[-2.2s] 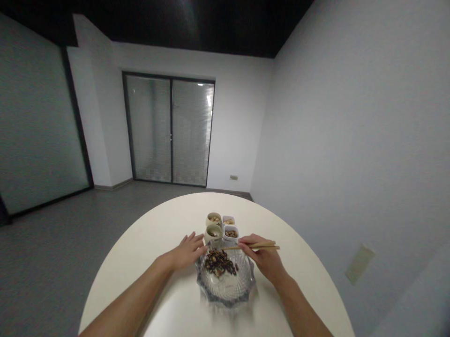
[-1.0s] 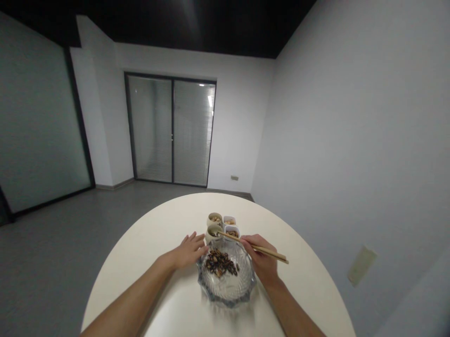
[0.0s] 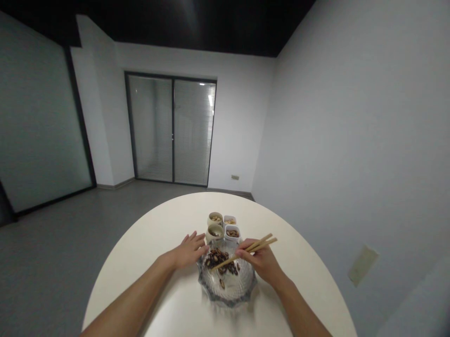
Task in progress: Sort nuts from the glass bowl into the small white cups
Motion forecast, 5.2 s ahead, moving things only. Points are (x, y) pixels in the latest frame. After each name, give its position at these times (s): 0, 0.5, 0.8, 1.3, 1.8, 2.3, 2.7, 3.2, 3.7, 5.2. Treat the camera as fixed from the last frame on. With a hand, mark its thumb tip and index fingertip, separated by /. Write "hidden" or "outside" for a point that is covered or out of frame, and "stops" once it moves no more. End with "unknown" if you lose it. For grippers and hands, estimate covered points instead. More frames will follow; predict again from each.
pair of wooden chopsticks: (245, 252) (250, 248) (252, 248) (253, 245) (250, 250) (266, 244) (265, 242) (257, 243) (253, 247) (256, 244)
right hand: (235, 250)/(236, 255) (241, 247)/(240, 243) (244, 244)/(244, 246) (244, 241)/(244, 245) (238, 248)/(236, 249) (252, 237)/(249, 236) (253, 235)/(251, 235) (249, 238)/(249, 241) (243, 243)/(242, 245) (247, 238)/(247, 240)

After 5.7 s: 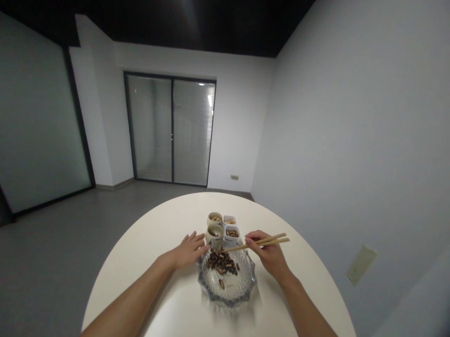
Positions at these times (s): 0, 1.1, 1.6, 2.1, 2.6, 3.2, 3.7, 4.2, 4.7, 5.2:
pair of wooden chopsticks: (255, 244) (256, 242) (249, 246) (250, 247) (268, 238) (270, 237) (250, 249) (253, 249) (255, 247) (248, 250)
right hand: (247, 239)/(245, 241) (245, 237)/(244, 238) (239, 242)/(240, 247) (239, 243)/(239, 246) (256, 231)/(254, 232) (258, 230)/(258, 233) (244, 246)/(245, 251) (243, 248)/(243, 250) (247, 244)/(248, 247) (238, 249)/(239, 250)

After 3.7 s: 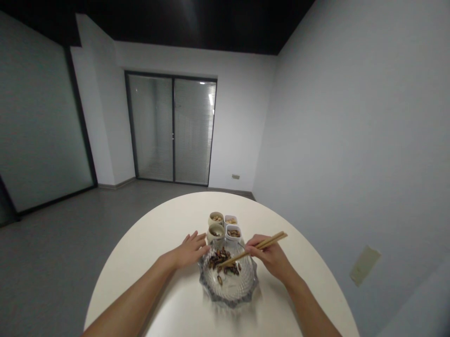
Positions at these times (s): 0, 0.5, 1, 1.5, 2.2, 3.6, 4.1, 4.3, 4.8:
pair of wooden chopsticks: (252, 250) (254, 250) (256, 247) (249, 251) (254, 247) (261, 245) (259, 246) (259, 245) (272, 237)
right hand: (245, 247)/(246, 252) (245, 248)/(245, 251) (248, 245)/(249, 247) (239, 249)/(240, 251) (243, 244)/(242, 244) (257, 233)/(254, 236) (252, 237)/(247, 237) (254, 236)/(249, 236) (265, 229)/(260, 230)

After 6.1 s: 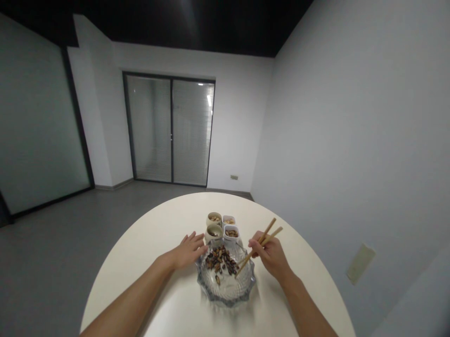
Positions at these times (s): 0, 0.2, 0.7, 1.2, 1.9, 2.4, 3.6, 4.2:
pair of wooden chopsticks: (257, 247) (256, 245) (261, 243) (256, 244) (263, 241) (269, 238) (264, 241) (253, 244)
right hand: (250, 238)/(251, 248) (245, 241)/(248, 250) (250, 236)/(253, 247) (245, 241)/(247, 247) (254, 234)/(251, 235) (258, 230)/(256, 230) (259, 230)/(258, 234) (244, 241)/(243, 245)

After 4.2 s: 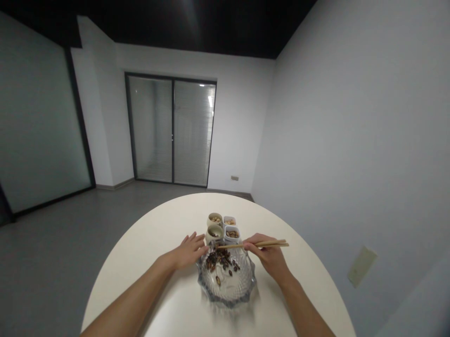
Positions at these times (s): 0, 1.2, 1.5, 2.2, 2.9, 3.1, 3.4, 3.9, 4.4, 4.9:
pair of wooden chopsticks: (253, 245) (252, 249) (253, 248) (254, 242) (250, 253) (249, 254) (250, 251) (253, 249) (257, 244) (266, 237)
right hand: (244, 242)/(244, 246) (245, 247)/(243, 247) (246, 245)/(245, 245) (245, 238)/(244, 239) (244, 246)/(246, 249) (243, 249)/(244, 251) (243, 249)/(243, 249) (247, 244)/(246, 245) (250, 239)/(249, 239) (257, 231)/(256, 231)

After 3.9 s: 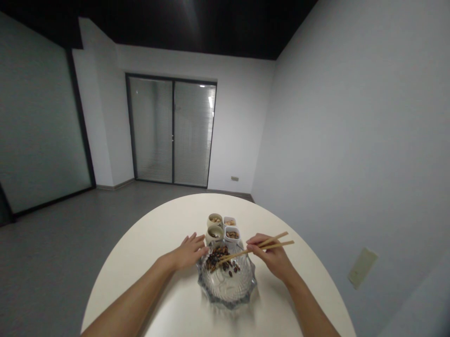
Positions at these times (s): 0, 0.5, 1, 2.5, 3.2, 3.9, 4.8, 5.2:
pair of wooden chopsticks: (254, 250) (258, 245) (267, 237) (256, 244) (266, 239) (264, 239) (260, 252) (251, 250)
right hand: (248, 245)/(247, 245) (251, 239)/(250, 239) (258, 232)/(257, 232) (249, 237)/(248, 238) (258, 232)/(257, 231) (254, 233)/(253, 232) (256, 236)/(254, 242) (245, 244)/(245, 250)

